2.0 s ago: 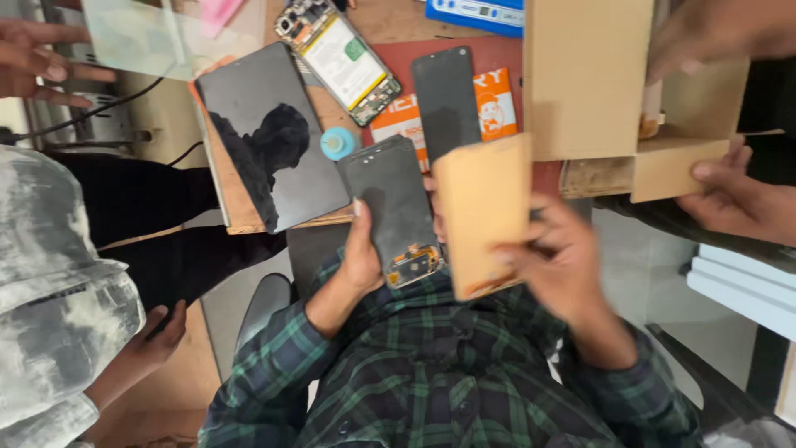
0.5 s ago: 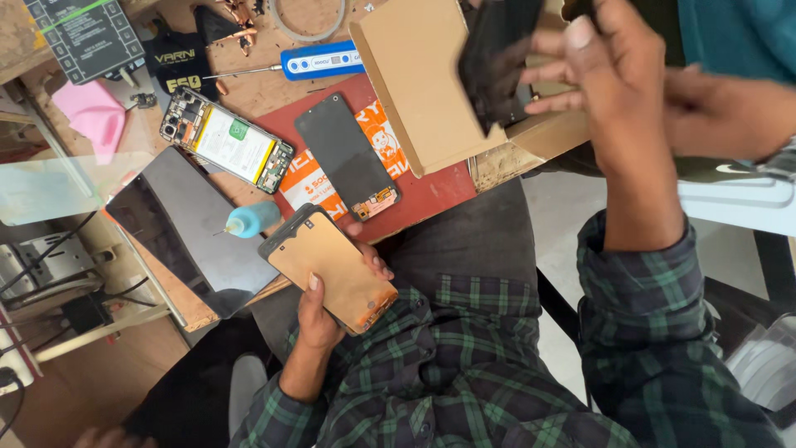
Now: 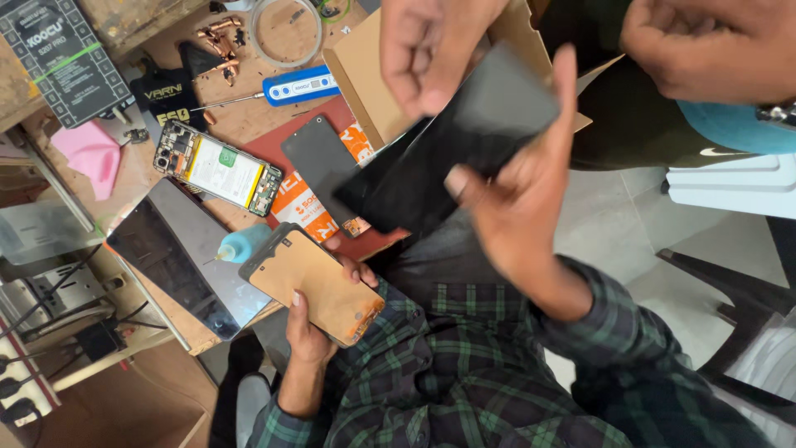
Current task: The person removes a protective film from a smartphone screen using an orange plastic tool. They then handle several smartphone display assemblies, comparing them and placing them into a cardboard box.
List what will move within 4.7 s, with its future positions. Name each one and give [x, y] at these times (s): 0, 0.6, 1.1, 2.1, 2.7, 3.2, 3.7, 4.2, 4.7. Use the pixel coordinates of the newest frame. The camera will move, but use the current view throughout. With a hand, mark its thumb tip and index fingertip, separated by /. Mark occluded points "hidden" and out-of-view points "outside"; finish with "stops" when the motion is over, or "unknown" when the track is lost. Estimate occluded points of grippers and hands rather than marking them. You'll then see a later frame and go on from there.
stack of phone displays: [311, 283] [309, 279] [348, 259] [297, 284] [346, 276] [355, 298] [367, 314] [367, 309] [360, 305]
tan-backed phone display: [317, 287] [315, 283] [356, 263] [267, 247] [317, 233] [324, 251] hidden hidden hidden
pale pink-backed phone display: [379, 187] [383, 258] [348, 253] [308, 297] [348, 300] hidden hidden hidden hidden
dark gray display with orange flex cable: [460, 137] [406, 223] [377, 225] [425, 238] [368, 293] [366, 306] [372, 319] [372, 314] [367, 311]
gray display with orange flex cable: hidden hidden hidden hidden hidden hidden [736, 39] [736, 39] [557, 93]
left hand: [297, 293]/[336, 251] [293, 284]/[334, 236] [337, 259]/[370, 237] [303, 308]/[334, 237] [319, 286]/[365, 251] [362, 304]/[382, 254] [384, 333]/[403, 278] [383, 326]/[400, 272] [379, 326]/[394, 270]
right hand: [451, 175]/[561, 70] [425, 221]/[417, 177] [401, 232]/[393, 193] [443, 265]/[442, 262] [401, 308]/[394, 301] [421, 307]/[397, 300] [558, 212]/[554, 209] [538, 174]/[521, 131] [518, 152]/[521, 118]

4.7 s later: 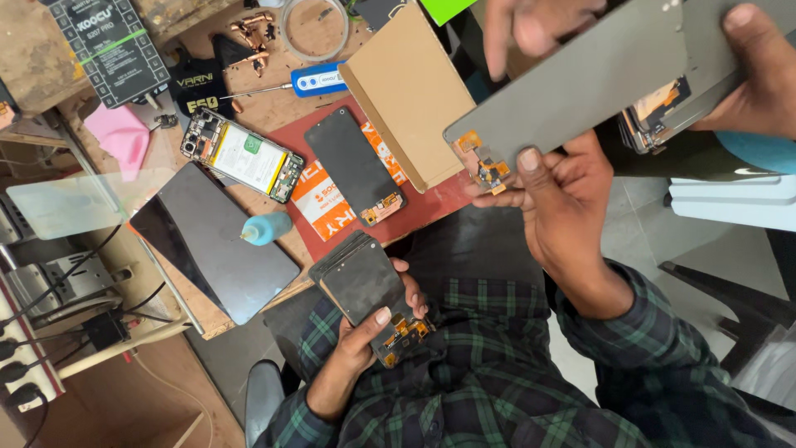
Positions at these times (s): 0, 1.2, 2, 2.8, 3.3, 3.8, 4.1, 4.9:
gray display with orange flex cable: [566, 90] [521, 105] [381, 265] [370, 301] stops
gray displays with wide orange circuit patch: hidden hidden hidden [607, 31] [607, 31] [598, 35] [594, 40] [567, 68]
left hand: [386, 317]/[401, 265] [385, 317]/[400, 267] [344, 310]/[383, 263] [383, 309]/[388, 257] stops
right hand: [526, 149]/[528, 118] [509, 167]/[508, 159] [434, 282]/[430, 276] [546, 182]/[515, 138] [638, 104]/[551, 55] [619, 91]/[534, 58] [608, 90]/[521, 56] [519, 96]/[511, 57]

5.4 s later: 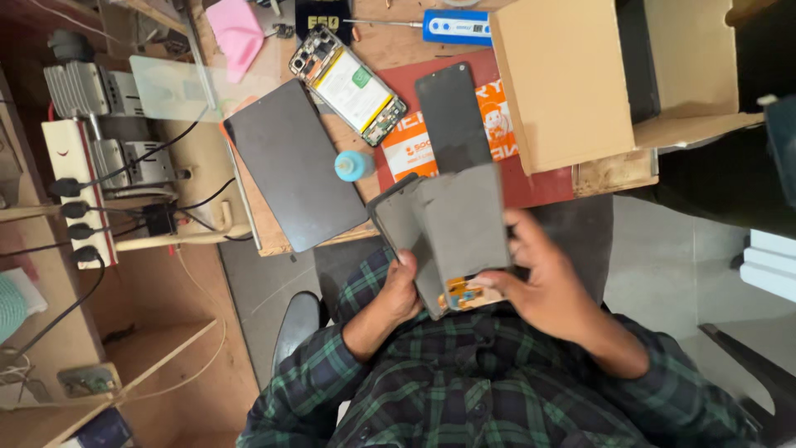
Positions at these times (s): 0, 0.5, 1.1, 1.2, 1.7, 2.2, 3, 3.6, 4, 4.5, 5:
stack of phone displays: [417, 243] [435, 247] [437, 247] [437, 247] [440, 251] [438, 248] [436, 250] [418, 244] [422, 240] [425, 240] [430, 242]
gray displays with wide orange circuit patch: [465, 234] [462, 249] [461, 250] [461, 250] [468, 255] [464, 251] [451, 254] [413, 241] hidden hidden hidden
gray display with dark border: hidden hidden outside outside [735, 71] [544, 144] [528, 159] [454, 214] [427, 242] [431, 244] [443, 245]
gray display with orange and black connector: hidden outside outside outside outside outside outside outside outside outside [761, 59]
left hand: [404, 253]/[440, 227] [437, 257]/[458, 221] [447, 254]/[466, 216] [445, 254]/[464, 216] [448, 263]/[467, 222] [446, 259]/[464, 217] [446, 259]/[464, 215] [416, 244]/[445, 221] [422, 244]/[451, 205] [425, 249]/[454, 207] [424, 256]/[449, 215]
right hand: [479, 272]/[486, 219] [483, 268]/[496, 215] [681, 198]/[704, 126] [704, 189]/[720, 119] [697, 152]/[690, 125] [600, 215]/[569, 182] [568, 227]/[548, 182] [501, 261]/[493, 221] [482, 269]/[491, 241] [703, 219]/[644, 206] [690, 142]/[705, 99]

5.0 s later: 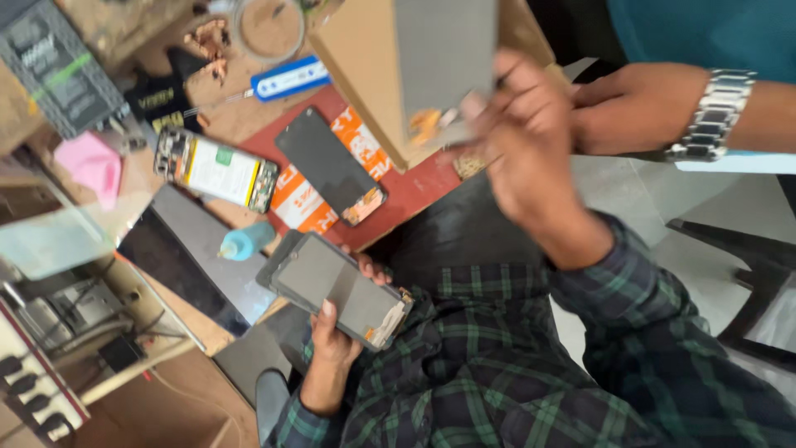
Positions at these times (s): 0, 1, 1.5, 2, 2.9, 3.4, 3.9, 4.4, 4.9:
stack of phone displays: [336, 290] [327, 283] [340, 295] [395, 315] [376, 302] [370, 298] [372, 296] [366, 297] [333, 290]
gray display with orange and black connector: [445, 62] [322, 290] [325, 312] [385, 321] [378, 306] [378, 302] [384, 298] [377, 301] [336, 287]
left hand: [331, 307]/[349, 255] [315, 303]/[342, 261] [339, 300]/[364, 254] [395, 315]/[428, 294] [372, 306]/[399, 261] [367, 304]/[392, 257] [367, 299]/[391, 255] [362, 301]/[386, 254] [336, 298]/[346, 270]
right hand: [474, 127]/[473, 84] [373, 311]/[352, 256] [381, 297]/[364, 238] [374, 317]/[353, 253] [537, 156]/[523, 88] [623, 126]/[581, 50] [648, 129]/[570, 52] [533, 150]/[504, 78] [375, 350]/[350, 251]

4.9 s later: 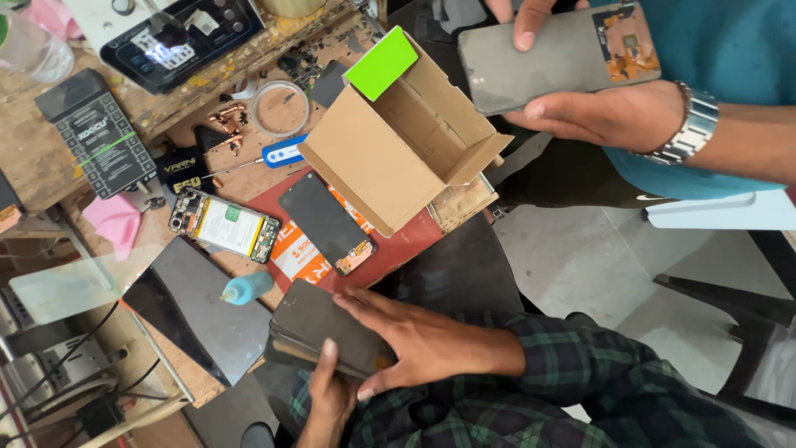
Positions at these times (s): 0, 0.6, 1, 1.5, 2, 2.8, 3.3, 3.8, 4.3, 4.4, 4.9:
stack of phone displays: [327, 332] [344, 317] [350, 311] [385, 288] [451, 225] [433, 102] [427, 106] [425, 119] hidden hidden hidden
gray display with orange and black connector: [330, 326] [347, 311] [352, 304] [388, 278] hidden hidden hidden hidden hidden hidden hidden
left hand: [330, 342]/[341, 314] [355, 313]/[357, 293] [361, 313]/[355, 290] [401, 297]/[379, 255] [416, 254]/[395, 203] [378, 124]/[365, 72] [372, 113]/[367, 97] unknown
right hand: [366, 388]/[343, 293] [372, 374]/[342, 290] [378, 365]/[341, 284] [404, 342]/[367, 249] [463, 277]/[433, 184] [436, 134]/[416, 76] [416, 129]/[394, 98] [429, 116]/[423, 74] [325, 286]/[314, 236] [331, 282]/[313, 231] [358, 266]/[340, 207]

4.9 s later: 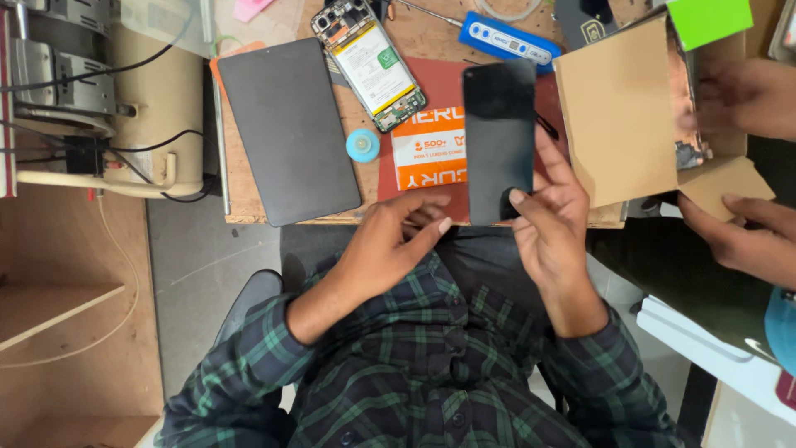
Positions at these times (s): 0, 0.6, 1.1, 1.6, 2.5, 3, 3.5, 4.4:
cracked black phone screen: [499, 142] [499, 145] [527, 141] [543, 138] [569, 138] [598, 143] [623, 134] [648, 143]
small light blue bottle: [362, 146] [362, 146] [362, 146] [362, 146] [341, 137] hidden hidden hidden
left hand: [446, 228]/[448, 205] [456, 215]/[453, 195] [463, 193]/[465, 176] [419, 210]/[416, 203] [365, 144]/[345, 113] unknown
right hand: [512, 195]/[534, 127] [493, 204]/[514, 151] [512, 197]/[546, 153] [529, 194]/[563, 144] [570, 201]/[584, 151] [562, 223]/[611, 127] [572, 208]/[639, 130] [587, 202]/[674, 144]

